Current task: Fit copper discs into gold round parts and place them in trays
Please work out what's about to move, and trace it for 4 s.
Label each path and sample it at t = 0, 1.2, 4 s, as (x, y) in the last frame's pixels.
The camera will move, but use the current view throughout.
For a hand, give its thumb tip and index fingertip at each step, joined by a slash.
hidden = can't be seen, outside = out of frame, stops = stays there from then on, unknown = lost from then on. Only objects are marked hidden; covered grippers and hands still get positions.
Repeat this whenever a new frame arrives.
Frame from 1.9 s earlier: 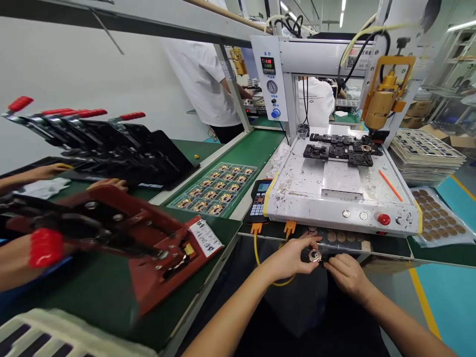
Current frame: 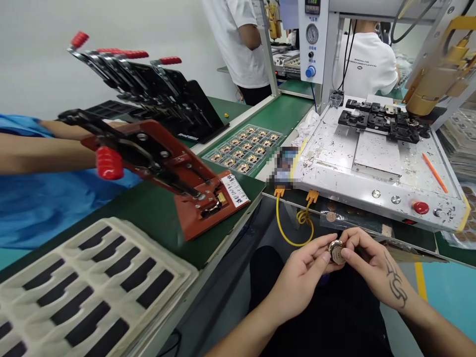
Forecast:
gold round part: (336, 252) (334, 242) (201, 209)
gold round part: (210, 208) (210, 208) outside
copper disc: (338, 254) (334, 242) hidden
left hand: (336, 253)/(341, 236) (328, 252)/(324, 232) (113, 248)/(115, 236)
right hand: (342, 247)/(349, 260) (336, 244)/(339, 246) (196, 213)/(191, 204)

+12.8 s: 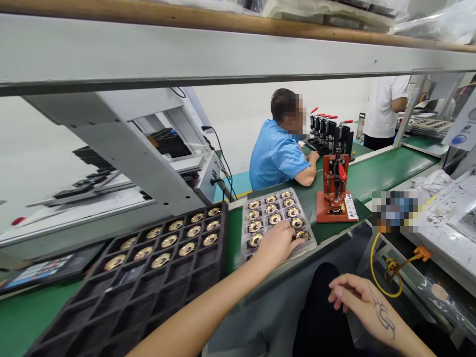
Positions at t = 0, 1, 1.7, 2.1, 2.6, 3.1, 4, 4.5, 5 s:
gold round part: hidden outside outside outside outside (474, 281) (439, 285) outside outside
gold round part: (302, 236) outside hidden outside outside outside stops
left hand: (302, 238)/(293, 242) outside outside outside outside (452, 292)/(455, 277) (426, 300)/(432, 295) outside/(461, 311) (458, 308)/(459, 308)
right hand: (334, 286)/(328, 292) outside unknown

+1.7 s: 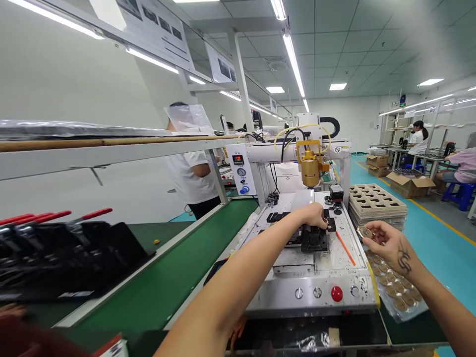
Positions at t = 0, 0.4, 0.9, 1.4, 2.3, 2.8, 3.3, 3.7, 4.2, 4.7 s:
gold round part: (326, 220) (290, 214) (236, 273) outside outside outside outside outside outside outside
gold round part: (364, 232) (325, 223) (321, 225) (306, 223) stops
left hand: (332, 219)/(327, 218) (297, 222)/(295, 216) (247, 277)/(251, 261) outside outside outside outside outside outside outside
right hand: (362, 238)/(363, 230) (321, 224)/(326, 223) (319, 221)/(320, 218) (360, 294)/(372, 288) outside outside outside outside outside outside

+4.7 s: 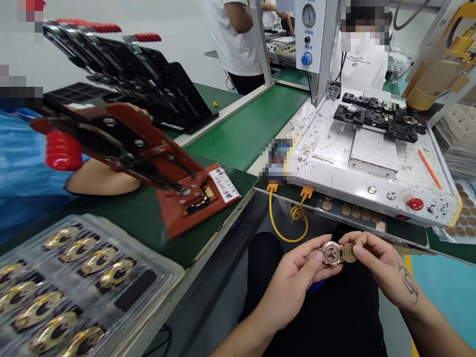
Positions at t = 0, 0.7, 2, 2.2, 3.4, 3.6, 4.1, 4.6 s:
gold round part: (332, 253) (333, 256) (338, 260) (340, 263) (342, 263) (342, 261) (337, 256) (337, 258)
copper disc: (349, 253) (355, 254) (370, 270) (373, 271) (373, 272) (372, 269) (338, 258) (337, 260)
left hand: (327, 252)/(333, 238) (329, 251)/(335, 239) (350, 279)/(342, 243) (351, 284)/(342, 248) (354, 280)/(346, 245) (353, 278)/(345, 241) (336, 257)/(341, 239) (338, 259)/(343, 239)
right hand: (352, 245)/(356, 258) (360, 246)/(361, 259) (379, 264)/(379, 275) (382, 263)/(380, 275) (382, 264)/(381, 277) (381, 263)/(380, 275) (344, 250)/(350, 262) (341, 252)/(346, 264)

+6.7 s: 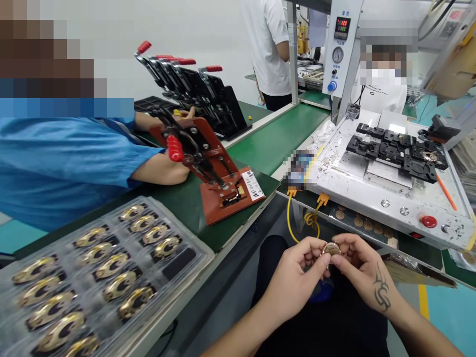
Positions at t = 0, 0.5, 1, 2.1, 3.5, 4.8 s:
gold round part: (232, 198) (232, 198) (232, 198) (83, 240) (217, 261) outside
gold round part: (331, 249) (305, 220) (260, 193) (226, 200) stops
copper disc: hidden hidden hidden (56, 245) (195, 276) outside
copper disc: (331, 248) (295, 229) (244, 196) (184, 204) hidden hidden
red-handled toggle press lever: (175, 149) (174, 155) (76, 80) (139, 156) stops
left hand: (334, 254)/(332, 256) (196, 164)/(197, 176) (97, 82)/(112, 105) (78, 250)/(84, 232) (189, 308)/(196, 263) unknown
right hand: (332, 257)/(330, 243) (308, 231)/(299, 218) (257, 201)/(256, 191) unknown

